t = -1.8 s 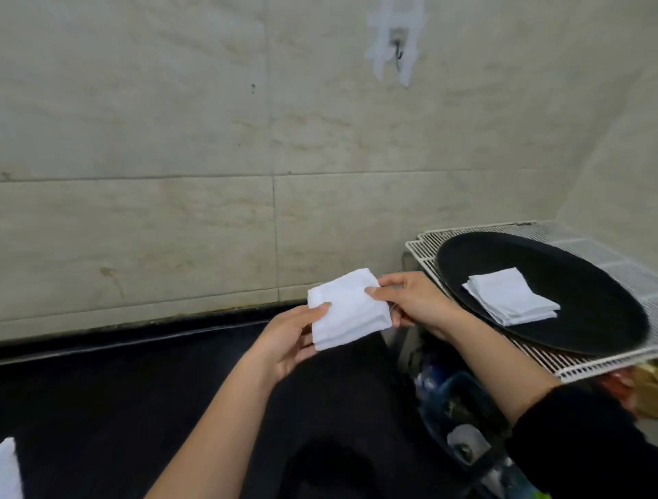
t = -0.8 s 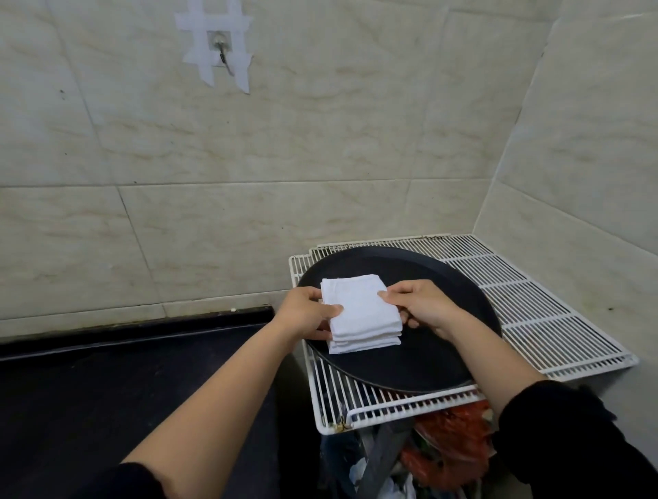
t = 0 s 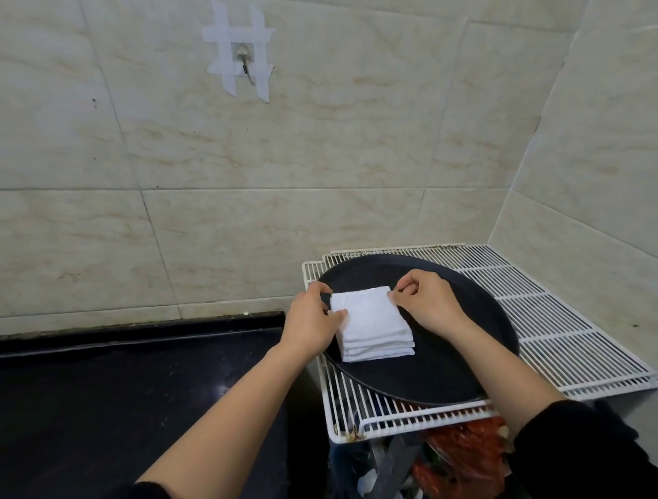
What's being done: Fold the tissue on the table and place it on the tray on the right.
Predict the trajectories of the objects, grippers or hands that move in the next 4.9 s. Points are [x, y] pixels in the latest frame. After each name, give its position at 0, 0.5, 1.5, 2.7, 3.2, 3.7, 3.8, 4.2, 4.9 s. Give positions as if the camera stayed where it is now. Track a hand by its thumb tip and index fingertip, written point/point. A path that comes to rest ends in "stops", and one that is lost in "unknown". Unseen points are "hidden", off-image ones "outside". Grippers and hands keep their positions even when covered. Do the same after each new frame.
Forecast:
left hand: [343, 305]/[331, 287] [163, 350]/[161, 337] outside outside outside outside outside outside outside
right hand: [389, 291]/[396, 292] [202, 332]/[209, 319] outside outside outside outside outside outside outside

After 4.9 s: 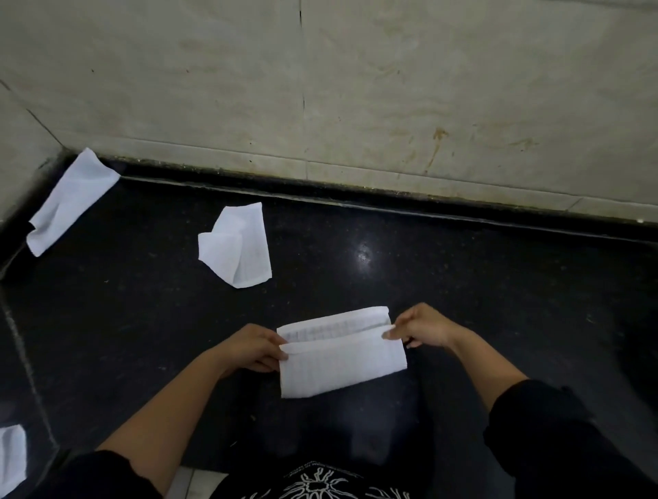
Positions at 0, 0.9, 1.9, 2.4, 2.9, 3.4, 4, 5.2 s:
white cloth tissue: [340, 354] [338, 342] [335, 348] [336, 349] [314, 349] [300, 346] [302, 349] [306, 351]
left hand: [284, 358]/[291, 352] [281, 331]/[271, 333] [285, 376]/[277, 369] [285, 379]/[286, 354] [283, 362]/[285, 354] [284, 365]/[280, 353] [282, 346]/[274, 349] [284, 357]/[275, 349]
right hand: [385, 336]/[390, 338] [379, 305]/[390, 312] [389, 364]/[397, 363] [385, 347]/[389, 345] [340, 338]/[350, 337] [291, 352]/[293, 353] [318, 331]/[314, 333] [322, 354]/[332, 348]

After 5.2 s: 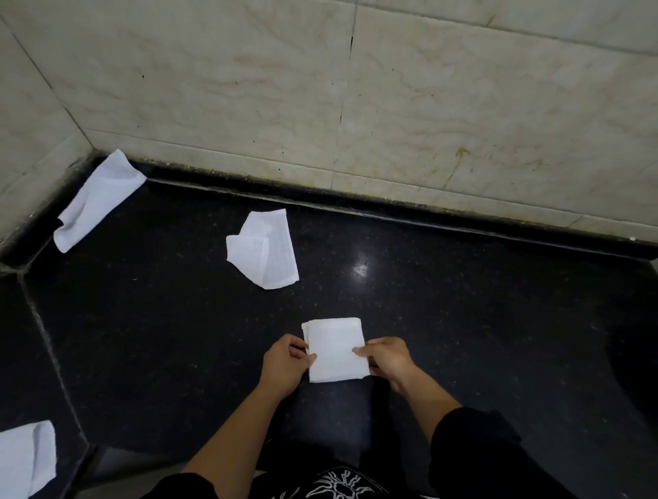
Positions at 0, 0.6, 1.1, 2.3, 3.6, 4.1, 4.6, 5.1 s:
white cloth tissue: [336, 350] [333, 329] [391, 334] outside outside outside outside hidden
left hand: [315, 355]/[306, 348] [319, 333]/[318, 345] [375, 332]/[378, 328] outside outside outside outside [638, 357]/[617, 347]
right hand: [354, 352]/[361, 347] [356, 320]/[342, 316] [419, 339]/[412, 329] outside outside outside outside outside

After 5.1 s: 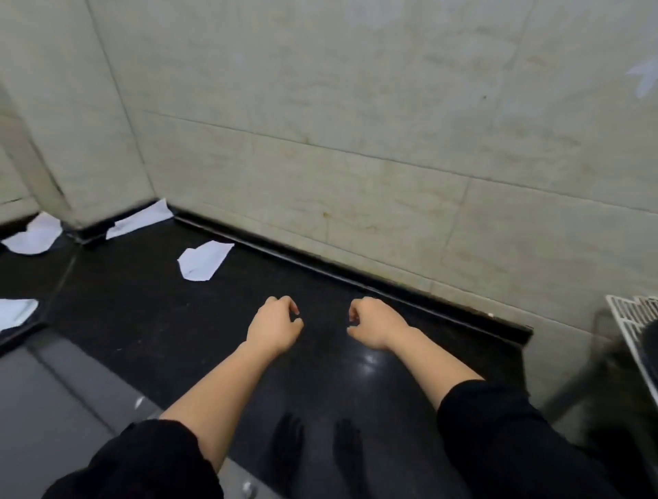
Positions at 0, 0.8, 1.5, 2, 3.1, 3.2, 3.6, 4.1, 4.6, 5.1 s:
white cloth tissue: [204, 260] [204, 260] [204, 264] [206, 263] [207, 239] [206, 246] [184, 307] [194, 320] [200, 326] [200, 325]
left hand: [298, 317]/[295, 312] [156, 282]/[157, 281] [172, 271]/[188, 267] [169, 263]/[179, 261] [156, 207]/[162, 207] [152, 220]/[156, 220] [126, 294]/[126, 296] [151, 292]/[151, 297] [165, 293]/[164, 296] [164, 293]/[158, 292]
right hand: [350, 326]/[351, 319] [192, 283]/[197, 278] [190, 278]/[195, 274] [192, 286]/[192, 277] [213, 216]/[214, 218] [208, 230]/[210, 230] [197, 307]/[200, 311] [214, 303]/[217, 304] [225, 302]/[225, 300] [227, 300]/[231, 299]

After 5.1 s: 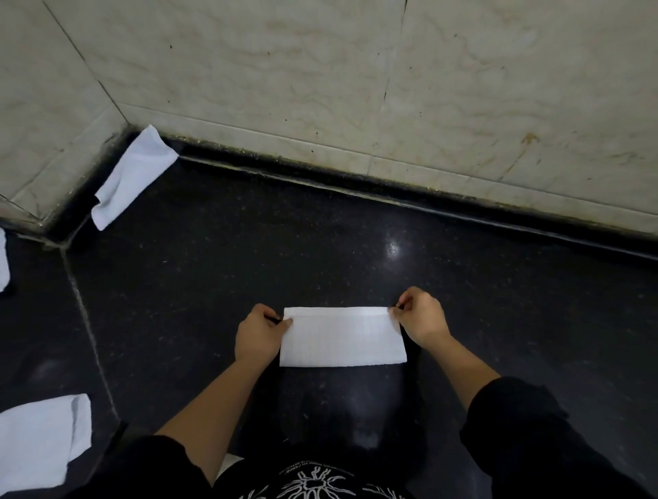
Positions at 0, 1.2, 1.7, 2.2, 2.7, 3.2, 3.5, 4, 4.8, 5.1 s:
white cloth tissue: [342, 336] [340, 338] [333, 339] [308, 336] [303, 330] [307, 338] [309, 338] [307, 339] [312, 323] [330, 323]
left hand: [288, 317]/[275, 317] [292, 354]/[282, 349] [282, 347]/[274, 336] [282, 346]/[277, 339] [280, 346]/[276, 341] [276, 330]/[276, 337] [287, 348]/[277, 341] [282, 354]/[277, 339] [298, 316]/[305, 317] [313, 316]/[314, 304]
right hand: [393, 308]/[400, 307] [387, 355]/[396, 357] [379, 339]/[384, 339] [312, 332]/[317, 336] [299, 345]/[298, 343] [319, 320]/[311, 322] [340, 326]/[345, 333] [321, 339]/[331, 335] [322, 316]/[323, 307] [345, 326]/[349, 319]

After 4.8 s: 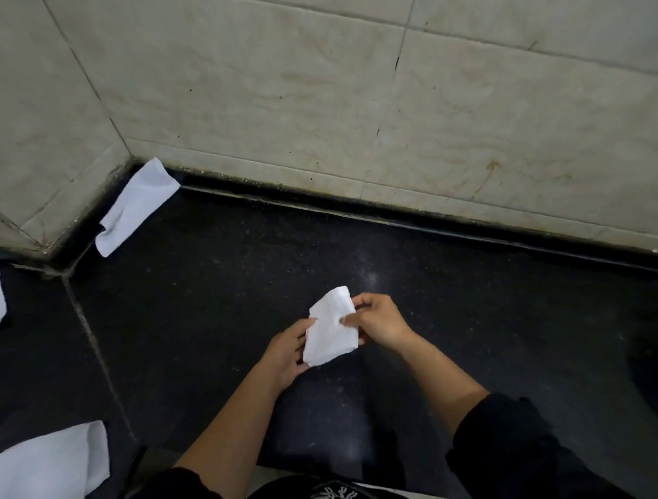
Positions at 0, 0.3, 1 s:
white cloth tissue: [331, 327] [348, 326] [537, 371]
left hand: [317, 322]/[321, 324] [332, 320]/[330, 311] [519, 359]/[513, 341]
right hand: [342, 318]/[342, 310] [364, 326]/[365, 320] [569, 384]/[568, 369]

